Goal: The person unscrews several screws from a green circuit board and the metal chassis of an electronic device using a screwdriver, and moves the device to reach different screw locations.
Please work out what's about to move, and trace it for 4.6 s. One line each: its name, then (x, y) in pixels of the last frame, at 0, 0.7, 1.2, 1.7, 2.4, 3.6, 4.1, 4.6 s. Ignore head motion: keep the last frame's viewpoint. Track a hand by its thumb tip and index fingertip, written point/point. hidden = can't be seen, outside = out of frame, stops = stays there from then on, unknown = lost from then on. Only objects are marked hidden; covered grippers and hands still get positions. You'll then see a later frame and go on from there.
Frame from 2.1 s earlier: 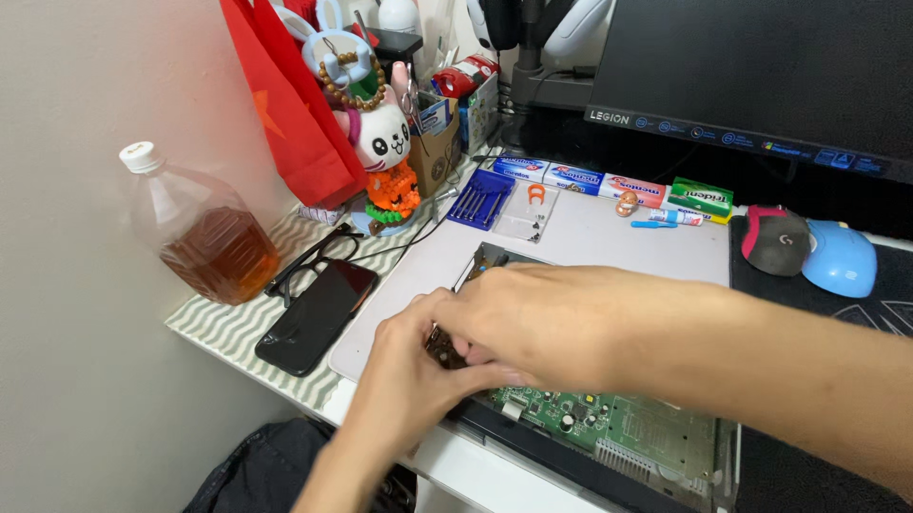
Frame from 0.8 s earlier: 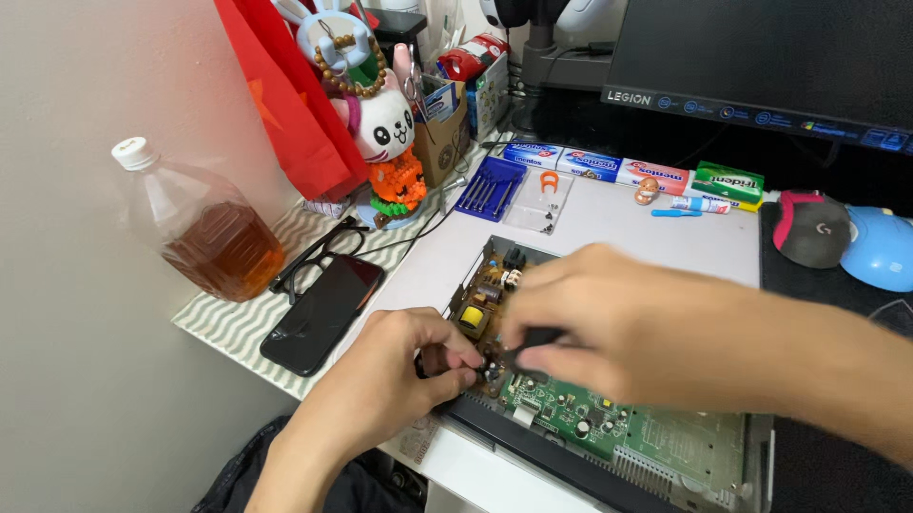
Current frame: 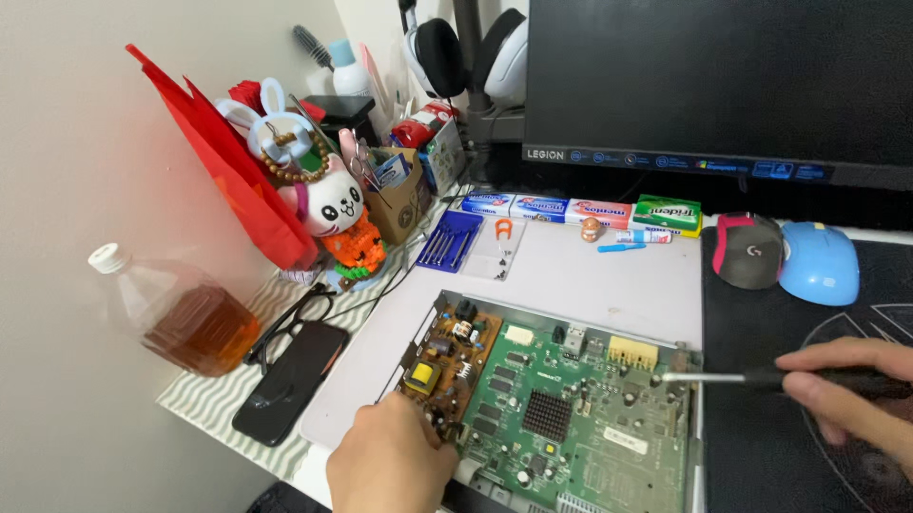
open electronic device with circuit boards: (549, 413) (549, 413) (549, 413) (549, 413) (537, 404) (528, 405) stops
black-handled screwdriver: (778, 379) (799, 364) (806, 357) (811, 352) (480, 316) (478, 307) (476, 312) (461, 304)
left hand: (443, 453)/(424, 440) (428, 432)/(426, 430) (487, 243)/(483, 245) (423, 242)/(433, 252) (361, 352)/(373, 350) (363, 323)/(379, 317) (383, 355)/(385, 333) (413, 338)/(426, 300)
right hand: (792, 386)/(775, 365) (819, 367)/(806, 348) outside/(901, 337) (875, 320)/(850, 304) (461, 328)/(481, 325) (453, 319)/(487, 315) (453, 314)/(488, 312) (451, 325)/(482, 313)

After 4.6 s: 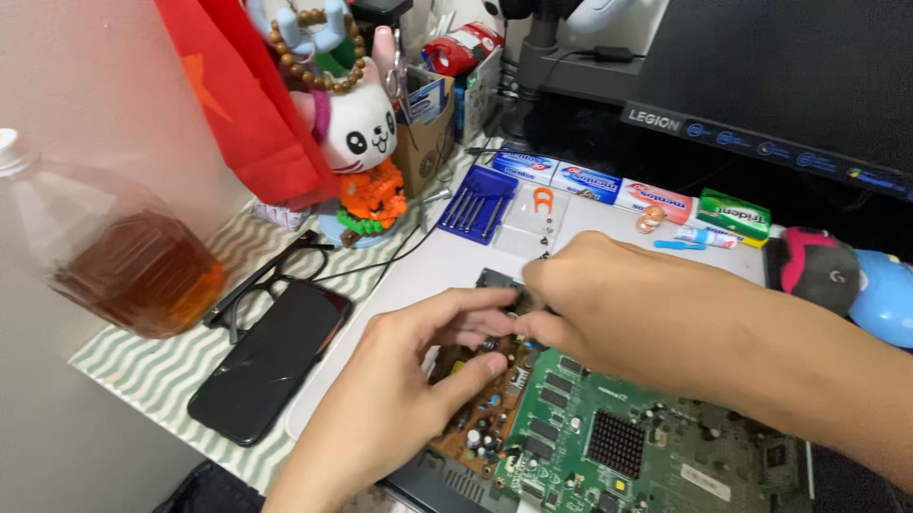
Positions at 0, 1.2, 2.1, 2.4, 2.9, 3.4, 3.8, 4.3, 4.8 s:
open electronic device with circuit boards: (606, 435) (620, 432) (614, 432) (617, 434) (625, 438) (621, 445) stops
black-handled screwdriver: (539, 304) hidden (566, 307) (570, 307) (576, 307) (523, 286) (557, 308) (553, 321) (542, 287)
left hand: (503, 353)/(520, 300) (574, 345)/(572, 325) (583, 351)/(550, 332) (605, 371)/(565, 333) (588, 346)/(553, 334) (580, 358)/(541, 334) (586, 366)/(571, 349) (574, 355)/(599, 328) (595, 359)/(521, 329)
right hand: (526, 330)/(565, 318) (585, 333)/(554, 323) (577, 344)/(567, 327) (547, 325)/(593, 311) (570, 337)/(582, 329) (514, 318)/(559, 299) (573, 320)/(572, 298) (528, 302)/(574, 290) (532, 346)/(559, 315)

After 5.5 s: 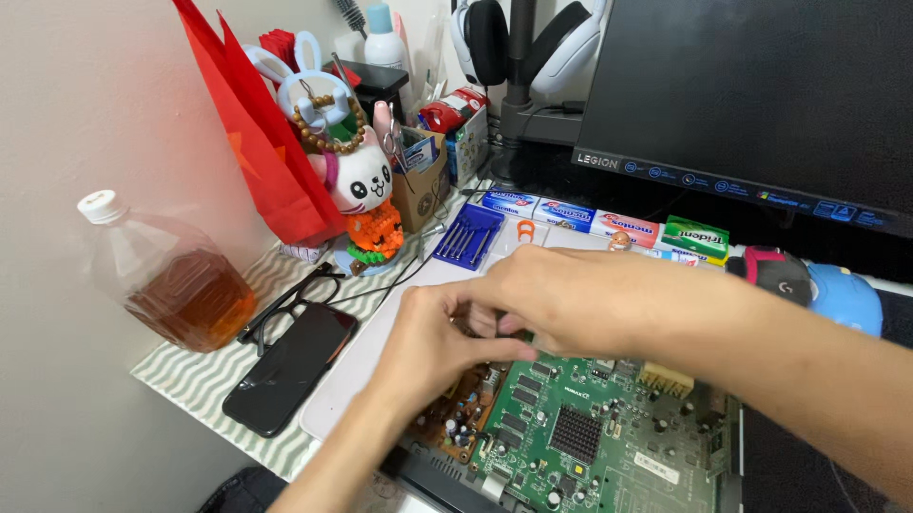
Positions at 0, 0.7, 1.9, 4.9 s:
black-handled screwdriver: (502, 319) (503, 327) (640, 308) (648, 325)
left hand: (529, 352)/(507, 334) (533, 353)/(499, 352) (493, 375)/(497, 377) unknown
right hand: (512, 334)/(509, 322) (525, 331)/(509, 331) (671, 328)/(660, 317) (616, 346)/(621, 367)

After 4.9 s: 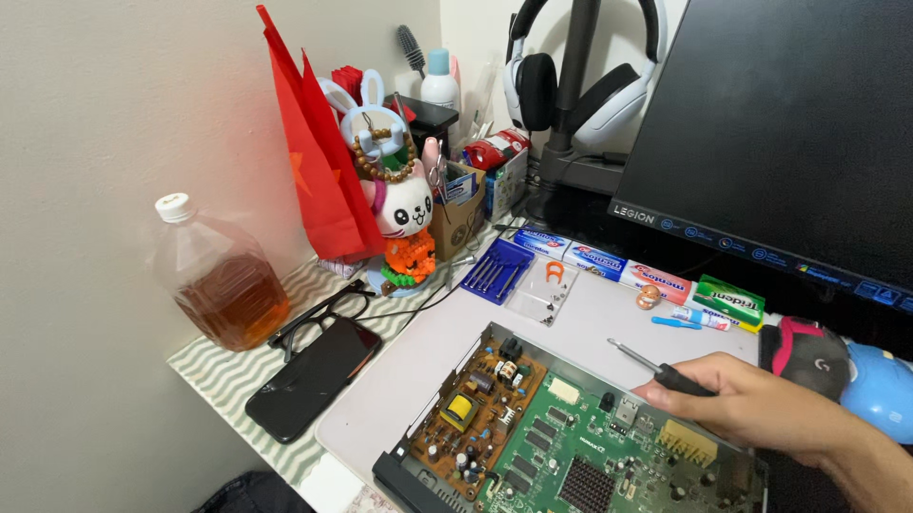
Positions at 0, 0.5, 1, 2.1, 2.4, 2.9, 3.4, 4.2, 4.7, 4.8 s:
open electronic device with circuit boards: (573, 463) (552, 484) outside outside outside outside outside outside stops
black-handled screwdriver: (671, 378) (777, 494) (912, 482) outside outside outside outside outside outside outside
right hand: (637, 395)/(640, 417) outside (826, 433)/(766, 431) outside outside outside outside outside outside outside

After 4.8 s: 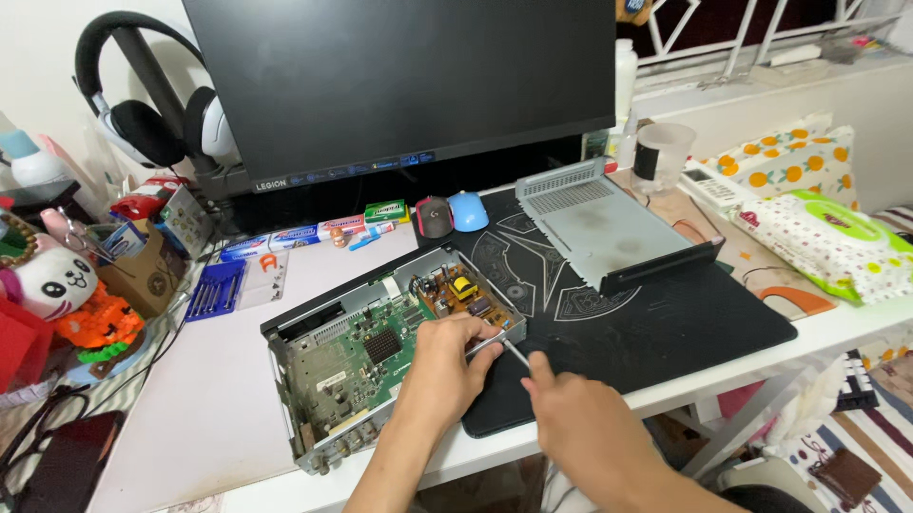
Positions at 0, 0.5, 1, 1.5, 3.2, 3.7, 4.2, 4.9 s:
black-handled screwdriver: (526, 363) (533, 359) (543, 369) (545, 374) (552, 377) (546, 367) (524, 355) (535, 364)
left hand: (499, 344)/(500, 341) (499, 338)/(507, 326) (500, 338)/(511, 327) (502, 337)/(505, 337) (499, 340)/(501, 325) (501, 338)/(502, 322) (501, 342)/(504, 328) (512, 349)/(519, 342)
right hand: (525, 387)/(539, 386) (532, 358)/(509, 368) (546, 350)/(515, 370) (547, 350)/(537, 362) (544, 356)/(535, 360) (535, 373)/(536, 344) (534, 382)/(533, 348) (537, 385)/(532, 354)

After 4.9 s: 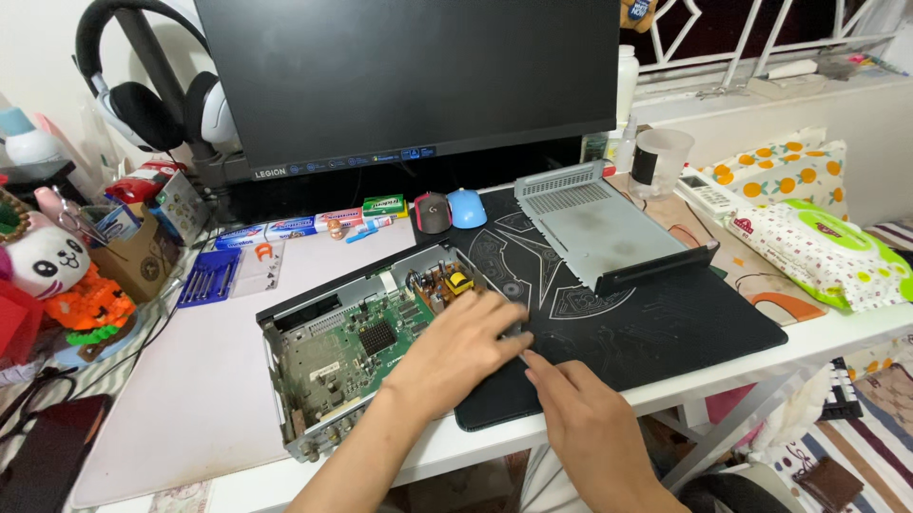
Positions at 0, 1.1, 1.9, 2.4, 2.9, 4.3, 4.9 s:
black-handled screwdriver: (529, 362) (555, 371) (607, 354) (584, 344) (555, 370) (541, 377) (568, 370)
left hand: (507, 346)/(515, 339) (517, 345)/(496, 346) (501, 344)/(494, 346) (498, 340)/(501, 311) (493, 342)/(489, 325) (492, 340)/(498, 331) (491, 341)/(495, 320)
right hand: (531, 383)/(527, 351) (571, 361)/(566, 404) (623, 363)/(601, 340) (601, 354)/(583, 332) (565, 380)/(543, 356) (535, 381)/(535, 342) (558, 378)/(561, 355)

